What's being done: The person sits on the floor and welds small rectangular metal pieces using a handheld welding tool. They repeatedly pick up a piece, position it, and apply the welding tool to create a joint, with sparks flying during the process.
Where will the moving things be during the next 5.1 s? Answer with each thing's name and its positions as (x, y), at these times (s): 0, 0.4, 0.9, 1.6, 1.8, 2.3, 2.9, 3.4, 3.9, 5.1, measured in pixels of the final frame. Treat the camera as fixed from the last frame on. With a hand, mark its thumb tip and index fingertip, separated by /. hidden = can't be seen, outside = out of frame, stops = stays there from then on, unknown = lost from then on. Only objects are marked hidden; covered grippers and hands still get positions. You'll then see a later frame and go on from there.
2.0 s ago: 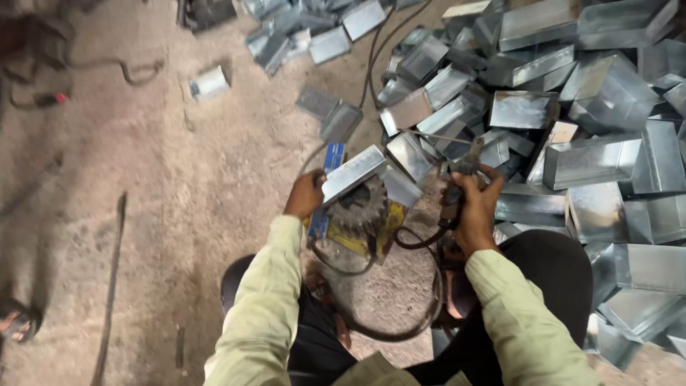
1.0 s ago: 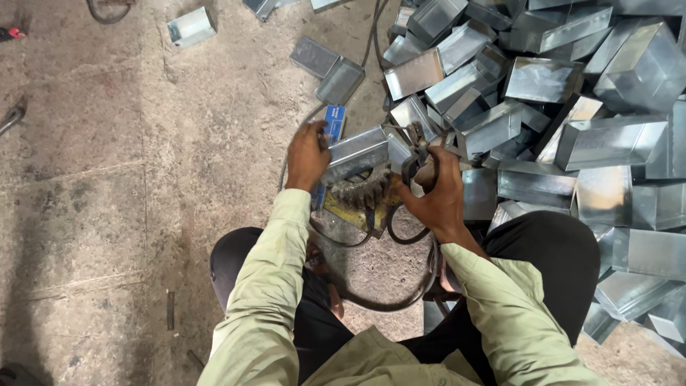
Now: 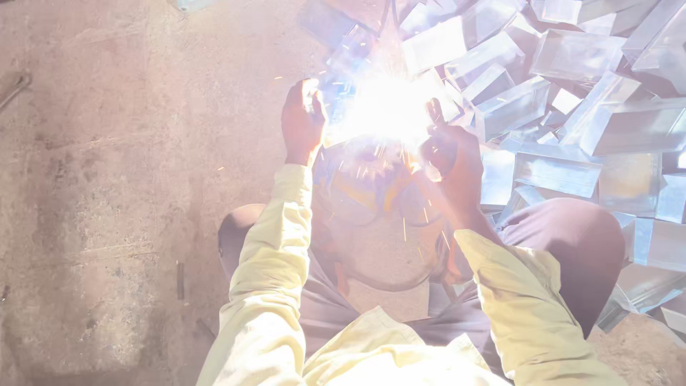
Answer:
welding electrode holder: (435, 134) (438, 133) (371, 155) (362, 156) (367, 157) (383, 148) (512, 121) (539, 143) (522, 149) (463, 146)
small folded sheet-metal box: (358, 132) (358, 132) (358, 132) (358, 132) (358, 132) (358, 132) (383, 128) (385, 138) (380, 143) (377, 119)
left hand: (317, 94)/(314, 82) (287, 86)/(283, 75) (234, 74)/(232, 69) (234, 75)/(233, 70) (237, 76)/(234, 68) (231, 71)/(228, 64) (362, 134)/(366, 114) (377, 148)/(361, 114) (360, 158)/(349, 119) (365, 155)/(369, 117)
right hand: (418, 169)/(439, 130) (408, 158)/(456, 124) (360, 187)/(375, 143) (354, 186)/(368, 147) (357, 188)/(372, 145) (370, 174)/(392, 134) (484, 135)/(535, 112) (518, 151)/(565, 133) (503, 157)/(549, 137) (448, 174)/(475, 136)

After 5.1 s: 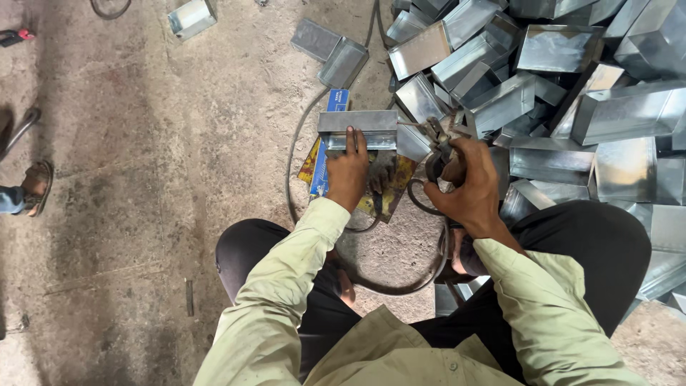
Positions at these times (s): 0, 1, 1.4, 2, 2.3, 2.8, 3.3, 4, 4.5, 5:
welding electrode holder: (441, 150) (439, 154) (435, 149) (370, 144) (353, 149) (361, 149) (392, 126) (559, 138) (627, 148) (643, 120)
small folded sheet-metal box: (358, 130) (355, 132) (353, 132) (366, 128) (382, 125) (375, 126) (368, 127) (348, 167) outside outside
small folded sheet-metal box: (501, 104) (501, 104) (501, 104) (501, 104) (501, 104) (501, 104) (501, 104) (501, 104) (501, 104) (513, 99)
left hand: (354, 165)/(355, 129) (340, 160)/(348, 131) (350, 165)/(353, 134) (381, 167)/(361, 135) (395, 177)/(382, 149) (395, 177)/(387, 157) (383, 158)/(377, 147) (330, 131)/(330, 125) (435, 116)/(431, 95) (480, 118)/(473, 101)
right hand: (429, 178)/(450, 140) (426, 171)/(437, 146) (423, 179)/(443, 144) (357, 175)/(373, 132) (352, 182)/(363, 141) (356, 174)/(364, 140) (381, 154)/(404, 116) (537, 150)/(582, 131) (651, 142)/(654, 130) (652, 124)/(662, 105)

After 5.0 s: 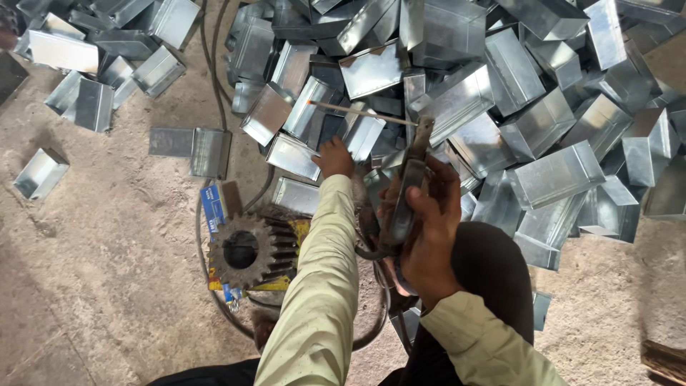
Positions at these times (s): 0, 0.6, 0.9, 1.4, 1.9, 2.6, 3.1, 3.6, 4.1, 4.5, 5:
welding electrode holder: (411, 184) (386, 200) (325, 236) (268, 274) (252, 275) (252, 267) (221, 284) (185, 334) (183, 335) (177, 329) (268, 248)
small folded sheet-metal box: (361, 133) (298, 221) (228, 284) (216, 270) (197, 273) (195, 252) (193, 285) (208, 272) (202, 268) (201, 268) (224, 276)
left hand: (349, 153)/(335, 140) (282, 230)/(266, 206) (226, 284)/(204, 267) (222, 272)/(202, 247) (243, 289)/(231, 270) (252, 276)/(244, 263) (268, 282)/(249, 255) (285, 281)/(272, 258) (276, 295)/(265, 277) (277, 287)/(269, 273) (221, 251)/(219, 246)
right hand: (413, 193)/(424, 159) (389, 206)/(401, 180) (321, 238)/(336, 207) (270, 297)/(267, 262) (259, 297)/(249, 265) (261, 288)/(250, 264) (231, 309)/(222, 273) (207, 352)/(176, 325) (203, 347)/(175, 324) (196, 347)/(170, 325) (267, 268)/(277, 230)

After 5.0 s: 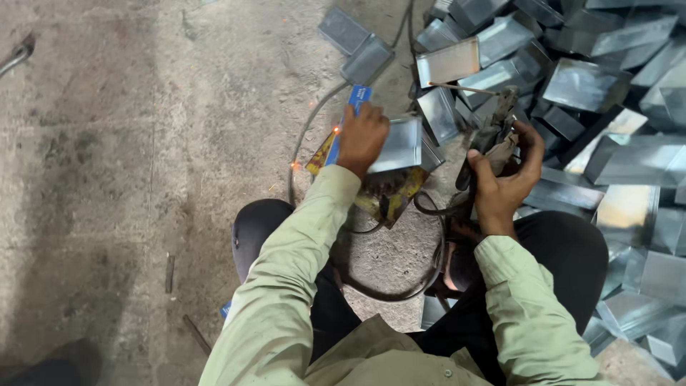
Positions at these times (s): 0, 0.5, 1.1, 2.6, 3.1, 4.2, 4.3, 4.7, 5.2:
welding electrode holder: (490, 137) (495, 140) (452, 144) (452, 129) (381, 141) (405, 144) (401, 128) (450, 117) (512, 111)
small folded sheet-metal box: (392, 145) (371, 147) (382, 119) (379, 119) (388, 124) (396, 115) (396, 114) (386, 129) (395, 118)
left hand: (379, 129)/(379, 124) (368, 170)/(378, 166) (364, 117)/(373, 101) (353, 103)/(355, 93) (401, 219)/(409, 203) (411, 205)/(413, 194) (409, 202)/(411, 191) (402, 150)/(404, 138) (376, 118)/(382, 111)
right hand: (473, 153)/(514, 127) (474, 159)/(521, 129) (426, 164)/(467, 131) (426, 149)/(469, 122) (374, 171)/(391, 131) (380, 160)/(404, 120) (385, 157)/(412, 118) (424, 142)/(468, 110) (487, 128)/(538, 104)

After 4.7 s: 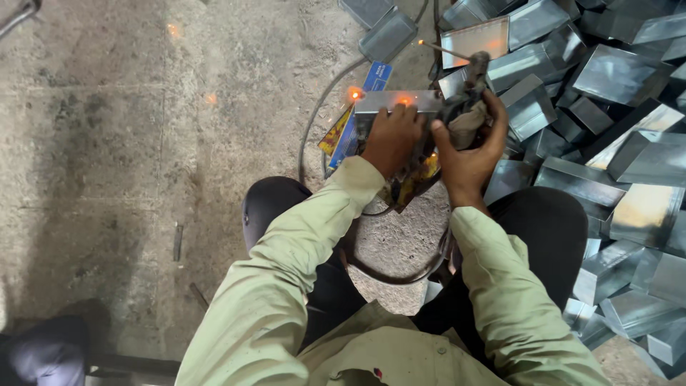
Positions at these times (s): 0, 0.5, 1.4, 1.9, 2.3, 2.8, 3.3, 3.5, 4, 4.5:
welding electrode holder: (466, 99) (532, 96) (648, 125) outside (634, 112) (576, 125) (534, 132) (527, 126) (494, 108) (477, 108)
small folded sheet-metal box: (397, 109) (406, 99) hidden hidden hidden hidden hidden hidden hidden hidden
small folded sheet-metal box: (432, 117) (432, 117) (432, 117) (434, 104) (475, 76) (384, 115) (381, 115) (389, 104) (406, 90) (413, 79)
left hand: (412, 132)/(414, 120) (387, 98)/(393, 90) (473, 131)/(468, 118) (455, 126)/(453, 127) (470, 56)/(450, 44) (406, 135)/(405, 111) (443, 125)/(457, 81) (415, 127)/(418, 71) (389, 105)/(396, 77) (396, 90)/(397, 48)
right hand: (436, 124)/(487, 92) (504, 112)/(560, 90) outside/(654, 112) outside/(680, 102) (672, 106)/(639, 95) (600, 119)/(599, 117) (558, 117)/(565, 113) (544, 113)/(554, 110) (460, 125)/(511, 94) (453, 132)/(495, 98)

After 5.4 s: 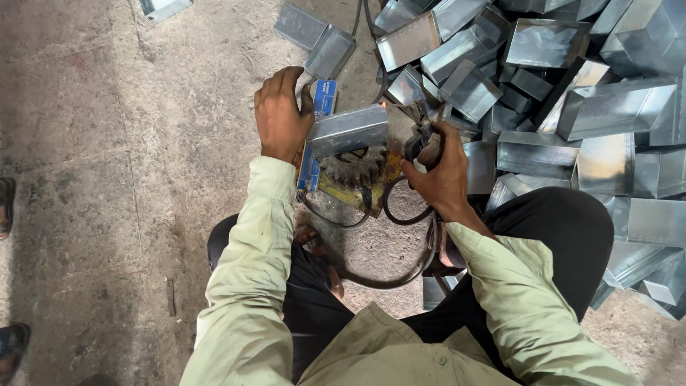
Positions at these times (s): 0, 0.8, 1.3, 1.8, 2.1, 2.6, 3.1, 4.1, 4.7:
welding electrode holder: (422, 137) (424, 135) (426, 128) (353, 157) (353, 156) (352, 154) (403, 115) (459, 121) (429, 133)
left hand: (303, 90)/(299, 70) (307, 87)/(301, 69) (259, 86)/(249, 67) (217, 91)/(202, 81) (222, 85)/(203, 77) (229, 83)/(211, 76) (234, 84)/(218, 76) (349, 139)/(341, 119) (344, 134)/(344, 116)
right hand: (403, 159)/(433, 122) (407, 161)/(429, 126) (399, 150)/(440, 115) (346, 186)/(357, 141) (347, 184)/(357, 140) (345, 178)/(354, 143) (386, 143)/(418, 106) (439, 141)/(480, 108) (412, 156)/(440, 119)

